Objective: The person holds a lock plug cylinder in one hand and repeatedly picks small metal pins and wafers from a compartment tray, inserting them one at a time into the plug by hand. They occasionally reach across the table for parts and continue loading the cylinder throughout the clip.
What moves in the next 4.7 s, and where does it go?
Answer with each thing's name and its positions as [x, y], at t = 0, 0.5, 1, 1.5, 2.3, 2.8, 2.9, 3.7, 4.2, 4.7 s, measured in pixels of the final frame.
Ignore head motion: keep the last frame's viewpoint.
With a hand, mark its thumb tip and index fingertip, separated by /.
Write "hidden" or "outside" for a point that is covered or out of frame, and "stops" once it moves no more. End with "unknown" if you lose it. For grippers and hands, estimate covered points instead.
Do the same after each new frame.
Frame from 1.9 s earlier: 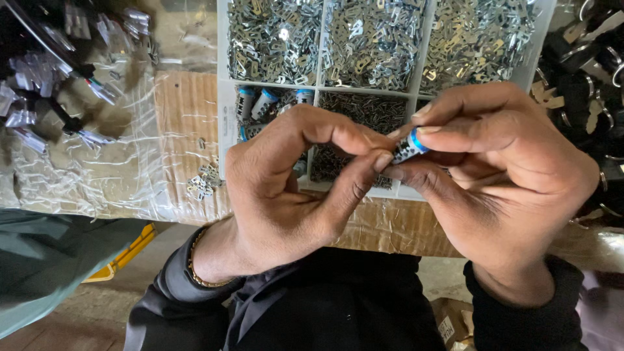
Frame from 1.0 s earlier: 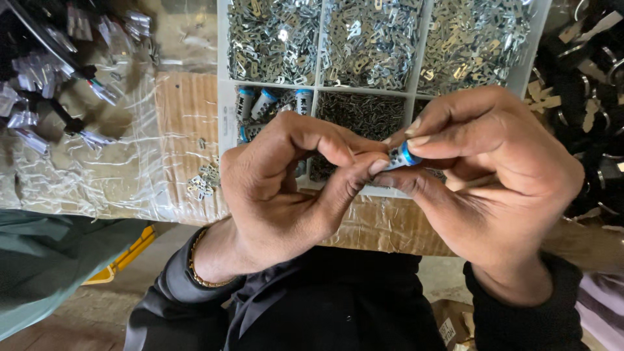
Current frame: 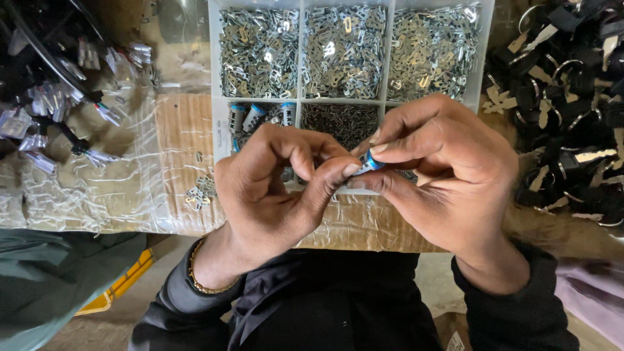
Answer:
grey lock plug with blue cap: [367, 164] [496, 229] [422, 288] [435, 286] [549, 265] [495, 278] [473, 294] [334, 282] [357, 268] [346, 283]
pair of black-headed keys on a ring: hidden hidden hidden [293, 306] [489, 220] [475, 224] stops
left hand: [344, 167]/[308, 171] [371, 190]/[370, 187] [491, 57]/[515, 61] [265, 301]/[287, 278] [439, 246]/[458, 229] [353, 253]/[365, 245] [329, 250]/[336, 244] [266, 238]/[238, 194] [292, 282]/[291, 265] [341, 308]/[337, 290]
right hand: [364, 171]/[385, 150] [464, 227]/[511, 191] [413, 298]/[436, 281] [426, 296]/[449, 275] [542, 249]/[535, 218] [489, 302]/[524, 268] [473, 314]/[497, 277] [334, 303]/[342, 275] [353, 289]/[362, 255] [355, 312]/[351, 288]

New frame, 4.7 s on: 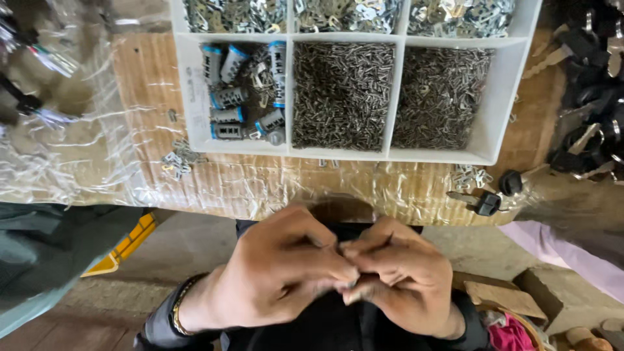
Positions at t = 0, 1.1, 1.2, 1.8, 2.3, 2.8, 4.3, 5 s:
grey lock plug with blue cap: [347, 255] [391, 253] [376, 263] [431, 274] [407, 263] [318, 275] [372, 262] [382, 261]
left hand: [342, 283]/[338, 265] [381, 272]/[391, 259] [364, 278]/[377, 270] [397, 223]/[417, 206] [378, 275]/[385, 265] [298, 288]/[295, 254] [363, 272]/[362, 266] [315, 230]/[320, 207]
right hand: [357, 284]/[352, 261] [385, 277]/[395, 247] [382, 286]/[385, 266] [417, 289]/[444, 263] [404, 281]/[422, 249] [328, 280]/[320, 257] [376, 280]/[380, 246] [379, 272]/[387, 240]

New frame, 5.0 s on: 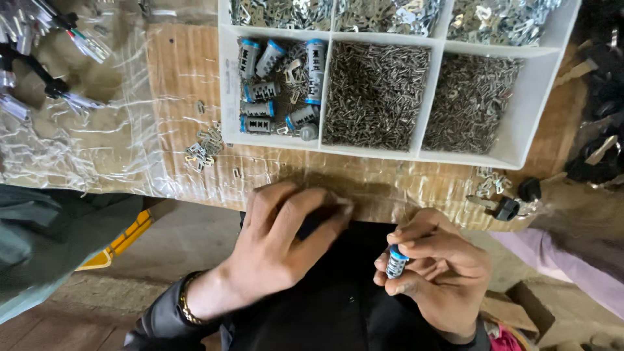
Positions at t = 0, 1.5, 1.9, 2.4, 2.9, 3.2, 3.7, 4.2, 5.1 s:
grey lock plug with blue cap: [396, 262] [394, 255] [376, 252] [356, 250] [533, 288] [479, 262] [339, 265] [360, 299] hidden
grey lock plug with blue cap: [315, 56] [315, 56] [315, 56] [315, 56] [315, 56] [315, 56] [315, 56] [315, 56] [400, 69]
pair of black-headed keys on a ring: [518, 200] [518, 200] [518, 200] [518, 200] [525, 194] [417, 267] [316, 269] [345, 310] hidden
left hand: [330, 228]/[338, 206] [230, 208]/[224, 197] [240, 213]/[244, 213] [340, 271]/[346, 264] [475, 228]/[494, 198] [420, 257]/[411, 230] [310, 289]/[301, 291] [324, 335]/[341, 329] [295, 85]/[304, 65]
right hand: [393, 274]/[402, 241] [388, 270]/[403, 237] [372, 268]/[384, 231] [356, 261]/[358, 233] [539, 295]/[540, 279] [483, 272]/[492, 255] [349, 261]/[347, 239] [360, 310]/[373, 277] [419, 104]/[426, 82]

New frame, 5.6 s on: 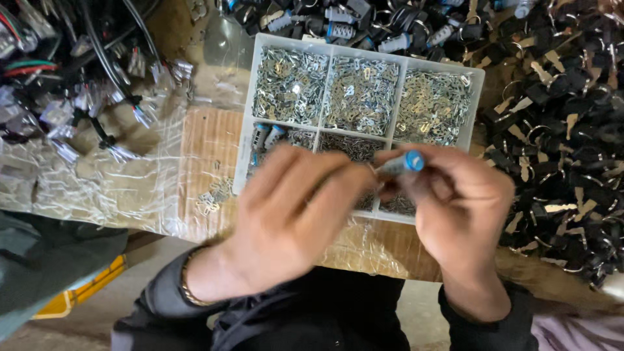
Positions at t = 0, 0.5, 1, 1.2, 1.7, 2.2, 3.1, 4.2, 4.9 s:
grey lock plug with blue cap: [400, 166] [364, 169] [388, 173] [392, 176] [396, 174] [393, 174] [387, 179] [392, 168] [388, 182]
left hand: [356, 190]/[363, 171] [336, 186]/[336, 174] [346, 178]/[347, 168] [355, 182]/[346, 171] [371, 189]/[366, 176] [372, 189]/[372, 173] [366, 193]/[359, 186] [368, 173]/[363, 164] [362, 196]/[362, 181]
right hand: [405, 164]/[403, 146] [361, 191]/[371, 148] [378, 203]/[391, 153] [380, 193]/[395, 165] [391, 189]/[413, 154] [395, 190]/[407, 158] [388, 192]/[401, 176] [394, 184]/[407, 152] [393, 195]/[407, 171]

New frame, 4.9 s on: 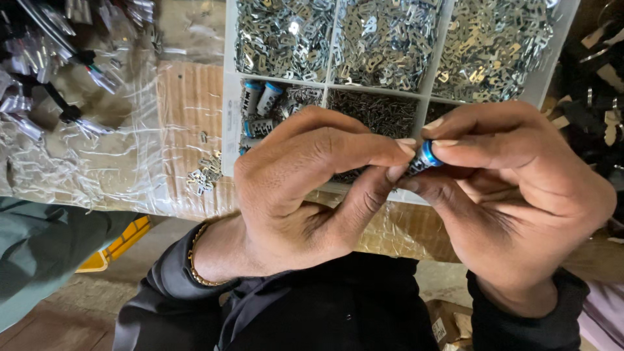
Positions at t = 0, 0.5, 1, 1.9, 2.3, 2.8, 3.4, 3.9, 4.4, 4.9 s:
grey lock plug with blue cap: [422, 159] [439, 128] [428, 155] [404, 159] [395, 191] [428, 144] [432, 142] [429, 152] [423, 160] [434, 146]
left hand: [385, 175]/[387, 158] [378, 138]/[389, 119] [394, 170]/[391, 148] [382, 173]/[374, 160] [391, 194]/[371, 170] [398, 159]/[404, 142] [398, 132]/[387, 109] [403, 162]/[400, 147] [410, 172]/[394, 159] [400, 162]/[407, 139]
right hand: [426, 171]/[448, 140] [432, 145]/[462, 107] [430, 162]/[453, 133] [417, 166]/[427, 155] [398, 193]/[397, 173] [433, 157]/[456, 121] [433, 152]/[457, 118] [430, 164]/[454, 128] [411, 170]/[443, 143] [434, 155]/[461, 123]

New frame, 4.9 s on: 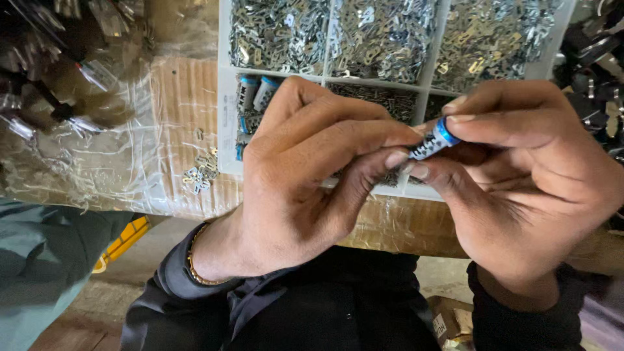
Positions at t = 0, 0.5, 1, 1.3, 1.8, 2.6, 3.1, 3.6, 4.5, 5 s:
grey lock plug with blue cap: [434, 139] [431, 148] [428, 156] [427, 163] [420, 160] [404, 130] [373, 118] [360, 110] [379, 121] [377, 105]
left hand: [399, 156]/[406, 132] [400, 161]/[400, 134] [391, 162]/[397, 149] [392, 170]/[399, 157] [381, 172]/[385, 165] [368, 134]/[363, 127] [349, 125]/[349, 117] [327, 110]/[319, 102] [338, 112]/[335, 106] [352, 131]/[348, 121]
right hand: [434, 149]/[461, 115] [424, 160]/[458, 121] [419, 167]/[452, 136] [416, 175]/[449, 146] [418, 169]/[450, 148] [401, 153]/[418, 109] [370, 139]/[384, 96] [355, 133]/[372, 98] [364, 141]/[394, 94] [370, 129]/[379, 80]

